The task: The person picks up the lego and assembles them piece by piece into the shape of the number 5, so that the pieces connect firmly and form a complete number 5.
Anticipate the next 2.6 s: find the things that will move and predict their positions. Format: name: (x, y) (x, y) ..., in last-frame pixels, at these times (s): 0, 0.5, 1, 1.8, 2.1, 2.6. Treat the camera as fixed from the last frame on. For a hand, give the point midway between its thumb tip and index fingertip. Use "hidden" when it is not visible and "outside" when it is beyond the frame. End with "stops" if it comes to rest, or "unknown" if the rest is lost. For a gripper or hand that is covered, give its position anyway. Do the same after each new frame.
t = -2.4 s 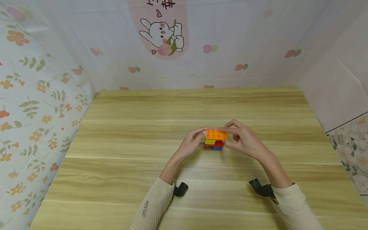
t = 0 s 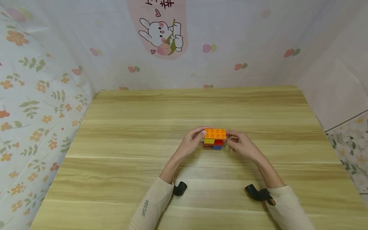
multicolored lego brick stack: (214, 144) (214, 143) (214, 144) (213, 141) (213, 135) (212, 128)
flat orange lego plate: (215, 134) (216, 134) (215, 134) (215, 131) (214, 122) (212, 112)
left hand: (212, 130) (212, 129) (199, 128) (209, 142) (208, 135) (207, 126)
right hand: (224, 138) (226, 138) (242, 134) (226, 143) (224, 136) (221, 127)

